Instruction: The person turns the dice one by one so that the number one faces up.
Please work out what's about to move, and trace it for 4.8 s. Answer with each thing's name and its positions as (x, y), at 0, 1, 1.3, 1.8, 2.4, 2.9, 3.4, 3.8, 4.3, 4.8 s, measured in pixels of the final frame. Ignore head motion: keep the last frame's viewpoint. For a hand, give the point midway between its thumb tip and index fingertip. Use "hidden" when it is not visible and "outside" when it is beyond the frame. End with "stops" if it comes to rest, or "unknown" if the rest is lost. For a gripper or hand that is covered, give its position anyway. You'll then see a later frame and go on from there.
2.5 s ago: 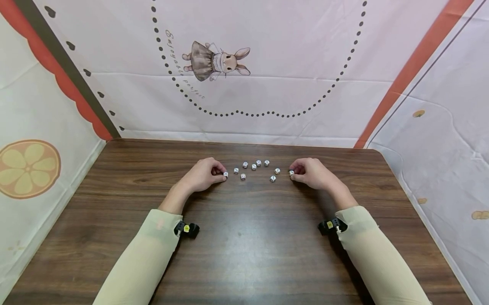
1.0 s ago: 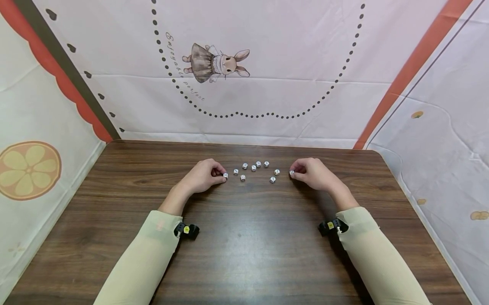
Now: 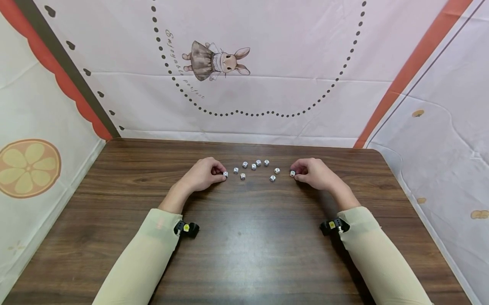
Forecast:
small white die: (293, 173) (292, 174) (292, 172) (293, 171) (293, 172) (292, 173) (285, 180) (275, 188) (271, 190) (270, 191)
right hand: (291, 174) (289, 175) (290, 174) (291, 173) (292, 174) (292, 175) (284, 183) (274, 191) (269, 193) (268, 193)

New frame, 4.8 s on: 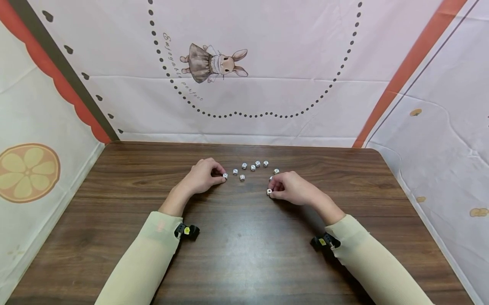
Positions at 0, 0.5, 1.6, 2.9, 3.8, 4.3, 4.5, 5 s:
right hand: (267, 194) (268, 192) (275, 173) stops

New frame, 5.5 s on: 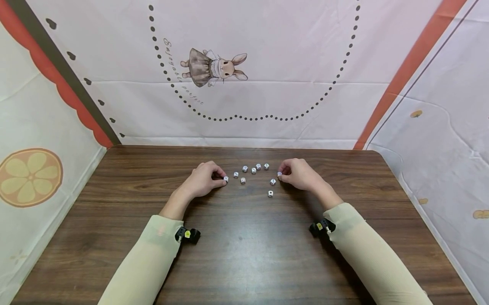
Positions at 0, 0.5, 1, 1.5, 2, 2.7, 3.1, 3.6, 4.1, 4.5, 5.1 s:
small white die: (280, 174) (280, 174) (279, 174) (279, 174) (280, 175) (279, 175) (278, 174) (279, 174) (280, 175) (282, 175) (280, 184)
right hand: (278, 176) (275, 175) (276, 175) (277, 175) (279, 177) (276, 176) (276, 175) (277, 176) (278, 176) (280, 177) (279, 187)

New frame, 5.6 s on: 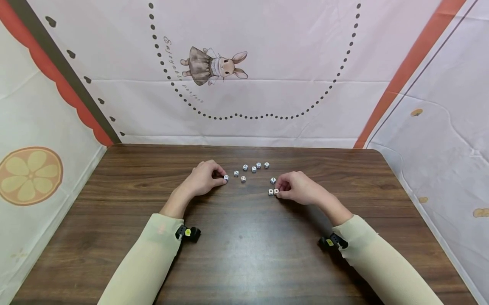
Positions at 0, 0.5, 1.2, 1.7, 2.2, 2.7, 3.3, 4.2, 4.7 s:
right hand: (275, 194) (273, 194) (276, 187) (269, 182) (271, 180) (273, 177) stops

